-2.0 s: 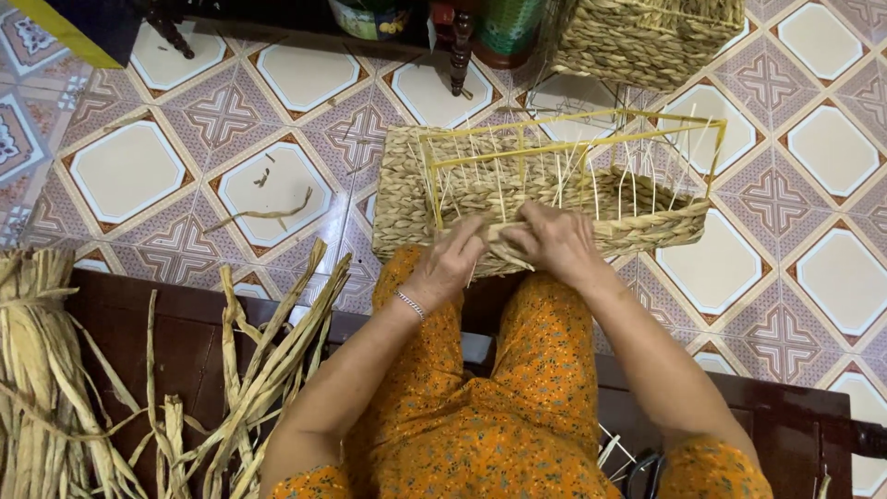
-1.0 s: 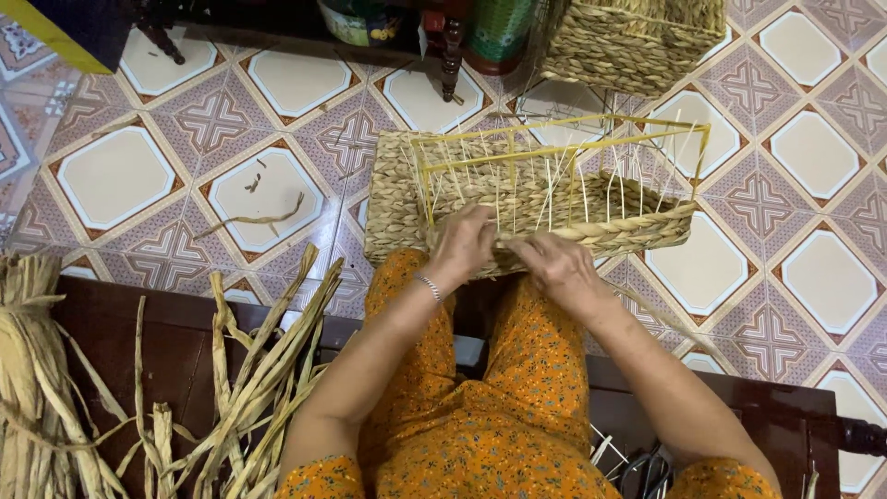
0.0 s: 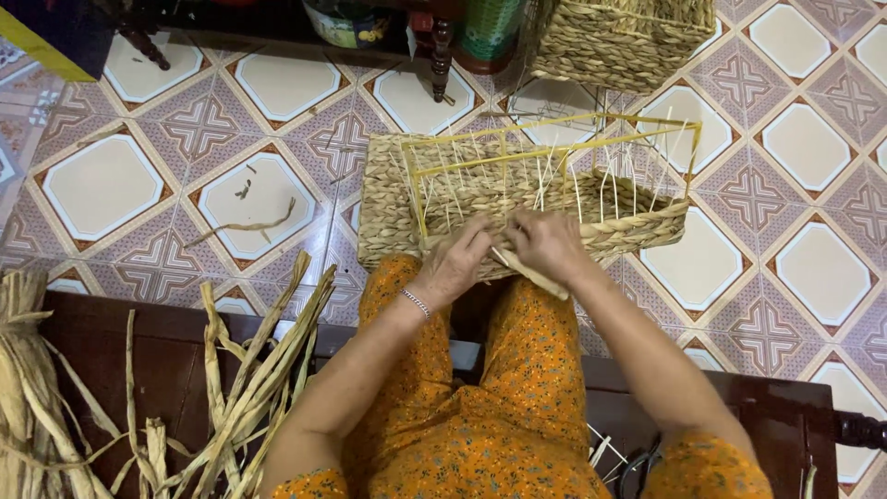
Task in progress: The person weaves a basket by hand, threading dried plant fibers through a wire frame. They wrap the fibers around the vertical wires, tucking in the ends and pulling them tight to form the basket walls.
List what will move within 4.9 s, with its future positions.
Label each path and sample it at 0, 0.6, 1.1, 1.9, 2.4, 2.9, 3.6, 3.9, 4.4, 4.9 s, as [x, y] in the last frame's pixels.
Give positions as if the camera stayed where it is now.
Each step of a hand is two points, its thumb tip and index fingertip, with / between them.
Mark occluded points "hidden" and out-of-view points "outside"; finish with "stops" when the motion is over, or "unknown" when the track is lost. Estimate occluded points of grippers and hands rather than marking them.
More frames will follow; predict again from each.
partly woven basket with yellow wire frame: [549, 201] [544, 203] [547, 196] [511, 205] [509, 203] [503, 205] [520, 204] [513, 205] [516, 205] [492, 203]
thin dried fiber strand: [568, 233] [605, 246] [590, 227] [551, 240] [551, 234] [531, 244] [537, 283] [527, 287] [547, 289] [530, 279]
left hand: [481, 241]/[483, 243] [484, 227]/[476, 206] [428, 241]/[427, 238] [377, 212]/[382, 210] [375, 219]/[377, 221] [414, 233]/[413, 208] [440, 225]/[437, 218] [449, 218]/[441, 219] [450, 215]/[442, 229] [316, 266]/[309, 261]
right hand: [507, 227]/[514, 231] [578, 242]/[590, 243] [641, 224]/[659, 235] [609, 257]/[619, 260] [609, 249]/[621, 255] [530, 242]/[533, 229] [468, 223]/[475, 230] [458, 241]/[464, 236] [477, 236]/[474, 235] [468, 230]/[473, 228]

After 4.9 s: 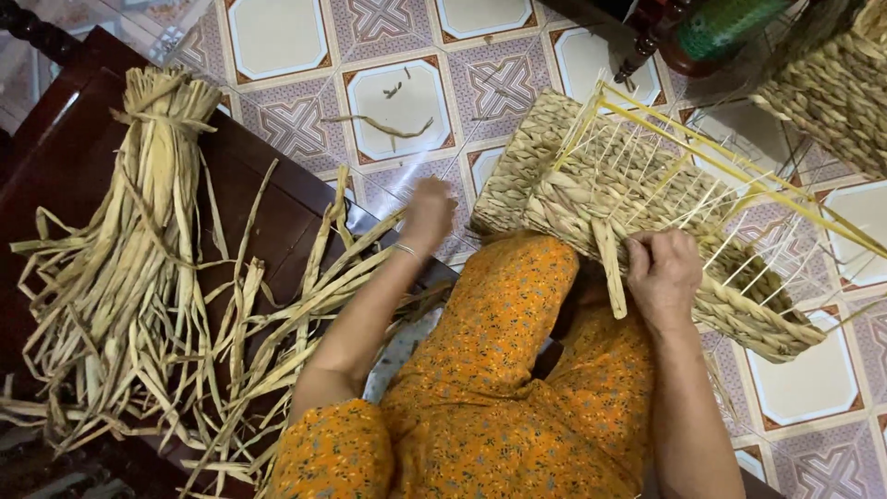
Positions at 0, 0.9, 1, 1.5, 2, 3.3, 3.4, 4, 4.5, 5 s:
partly woven basket with yellow wire frame: [679, 229] [690, 230] [690, 230] [713, 236] [723, 237] [731, 236] [722, 237] [718, 236] [716, 237] [707, 234]
thin dried fiber strand: [686, 322] [693, 316] [693, 316] [693, 316] [716, 326] [695, 336] [694, 337] [703, 327] [691, 335] [727, 315]
long flat dried fiber strand: hidden [636, 307] [690, 335] outside [713, 332] [691, 253] [691, 257] [667, 320] [659, 326] [737, 360]
left hand: [452, 203]/[449, 195] [548, 271]/[553, 256] [562, 243]/[570, 226] [601, 211]/[603, 214] [599, 235]/[599, 234] [615, 263]/[628, 245] [636, 273]/[630, 252] [627, 234]/[632, 232] [628, 217]/[630, 215] [627, 216]/[630, 206]
right hand: [632, 242]/[639, 243] [813, 310]/[779, 323] outside [797, 296]/[792, 289] [617, 235]/[633, 239] [664, 226]/[687, 225] [686, 220]/[689, 229] [650, 241]/[676, 254] [654, 255]/[660, 273] [683, 289]/[708, 273]

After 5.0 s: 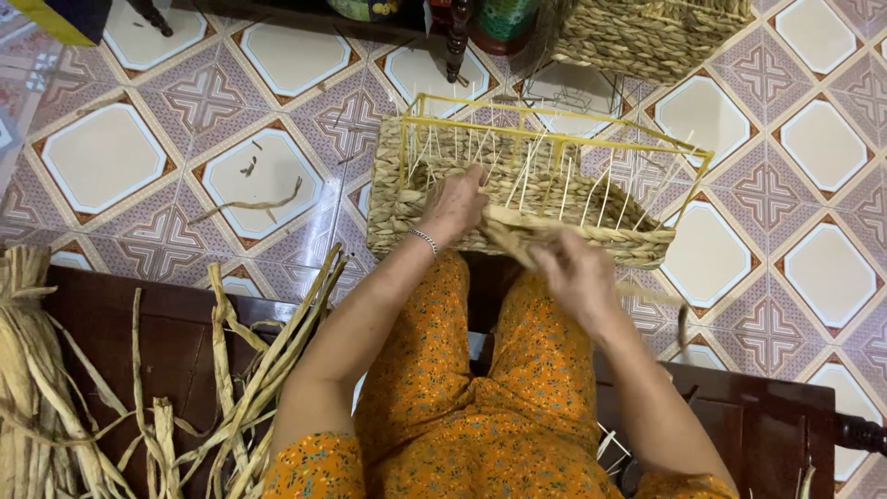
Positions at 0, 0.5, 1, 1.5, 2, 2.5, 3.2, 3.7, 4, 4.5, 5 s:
thin dried fiber strand: [558, 262] [568, 231] [557, 91] [477, 94] stops
long flat dried fiber strand: [610, 284] [561, 328] [554, 304] [536, 297] [586, 277] [622, 249] [730, 235] [610, 255] [542, 252] [543, 239] [538, 234]
left hand: [480, 199]/[479, 188] [484, 208]/[482, 207] [491, 226]/[476, 224] [482, 213]/[482, 209] [485, 208]/[474, 186] [482, 211]/[482, 205] [511, 254]/[503, 234] [493, 227]/[491, 227] [499, 218]/[490, 207] [505, 229]/[498, 216] [535, 265]/[526, 227]
right hand: [536, 247]/[549, 224] [536, 233]/[543, 244] [488, 169]/[496, 174] [510, 246]/[517, 252] [513, 253]/[522, 257] [524, 226]/[547, 222] [545, 204]/[552, 207] [513, 231]/[533, 219] [523, 236]/[534, 229] [523, 236]/[535, 234] [525, 233]/[539, 218]

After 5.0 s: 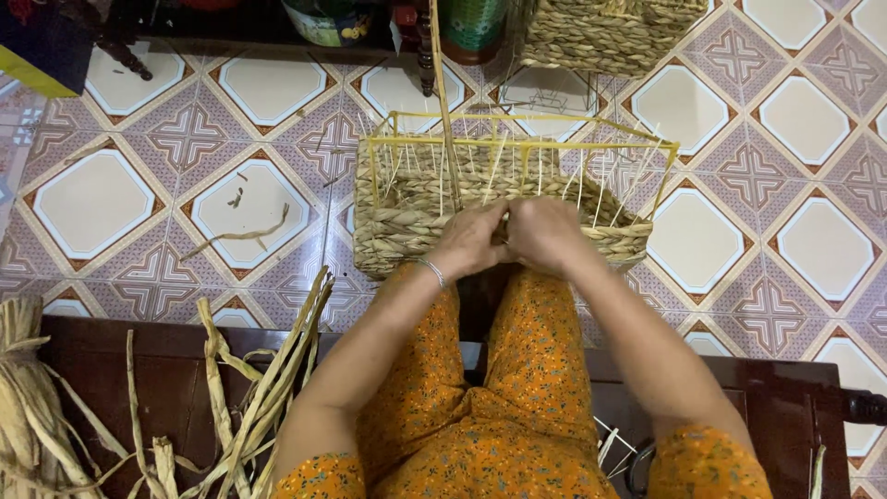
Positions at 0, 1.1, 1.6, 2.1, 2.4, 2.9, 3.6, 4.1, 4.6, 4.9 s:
long tapered dried fiber strand: hidden hidden [268, 368] [306, 344] [480, 270] [803, 190] [582, 258] [607, 253] [564, 106] [512, 126]
left hand: [519, 264]/[507, 227] [505, 204]/[498, 189] [341, 262]/[338, 254] [349, 293]/[348, 300] [455, 288]/[457, 288] [487, 223]/[483, 213] [480, 232]/[483, 231] [489, 212]/[503, 206] [489, 217]/[491, 204] [487, 205]/[494, 204]
right hand: [507, 233]/[520, 216] [509, 231]/[513, 222] [499, 211]/[513, 216] [481, 236]/[484, 234] [502, 249]/[495, 252] [792, 202]/[782, 188] [497, 227]/[510, 228] [534, 265]/[550, 256] [537, 176]/[544, 184] [519, 203]/[510, 195]

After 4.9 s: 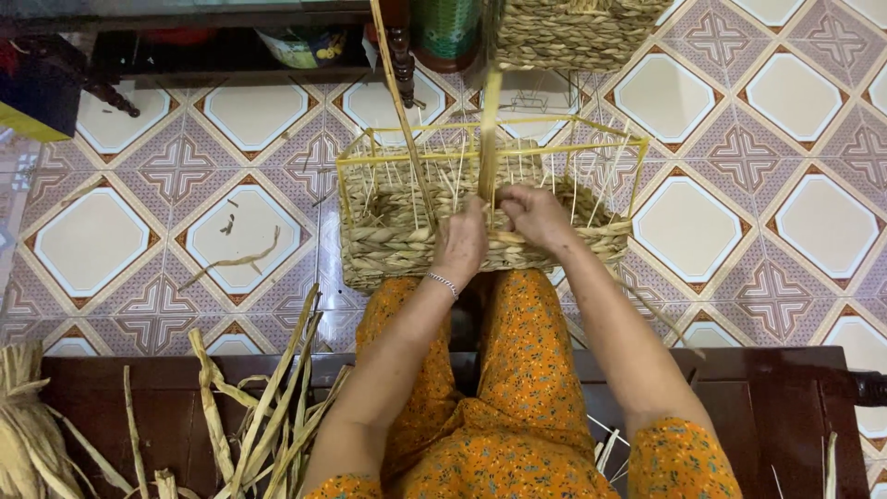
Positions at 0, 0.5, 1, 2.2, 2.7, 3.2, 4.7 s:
long tapered dried fiber strand: [489, 132] [456, 124] [456, 130] [523, 216] [546, 231] [645, 276] [621, 235]
left hand: [473, 212]/[480, 211] [508, 210]/[494, 206] [497, 210]/[485, 226] [499, 206]/[486, 204] [495, 207]/[486, 221] [496, 208]/[485, 199] [490, 226]/[492, 232]
right hand: [504, 207]/[495, 200] [526, 211]/[520, 188] [514, 203]/[513, 213] [583, 269]/[574, 271] [567, 248]/[566, 252] [670, 284]/[655, 284] [519, 228]/[537, 223]

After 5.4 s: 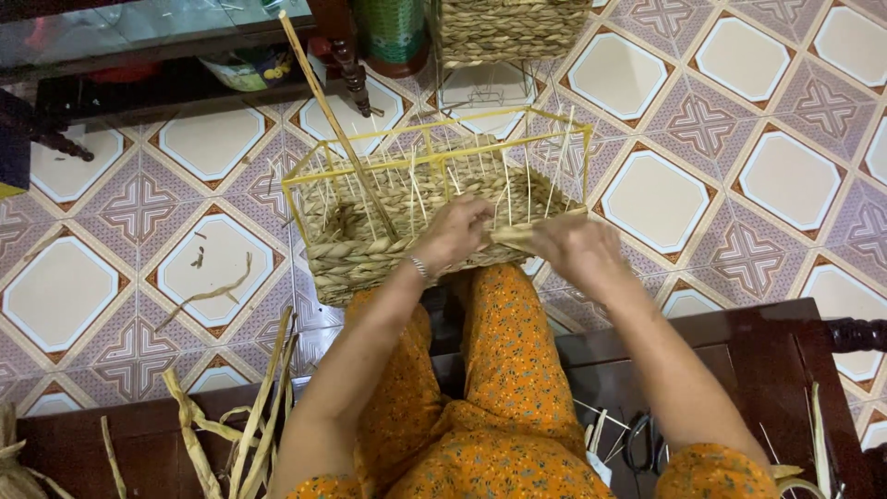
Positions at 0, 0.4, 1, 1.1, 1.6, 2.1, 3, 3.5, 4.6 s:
partly woven basket with yellow wire frame: [441, 202] [440, 200] [440, 204] [438, 204] [434, 206] [430, 208] [431, 207] [421, 212] [423, 211]
long tapered dried fiber strand: [561, 238] [574, 306] [528, 266] [528, 265] [549, 252] [649, 202] [546, 274] [568, 239] [553, 268]
left hand: [487, 229]/[496, 227] [503, 233]/[491, 234] [485, 222]/[478, 229] [490, 221]/[482, 214] [498, 222]/[503, 224] [521, 263]/[514, 219] [496, 216]/[493, 200] [507, 223]/[512, 223] [509, 229]/[506, 229]
right hand: [523, 243]/[532, 232] [534, 198]/[538, 201] [515, 232]/[522, 225] [518, 234]/[522, 231] [534, 257]/[535, 238] [531, 211]/[545, 209] [527, 240]/[536, 230] [563, 239]/[561, 236] [528, 220]/[552, 226]

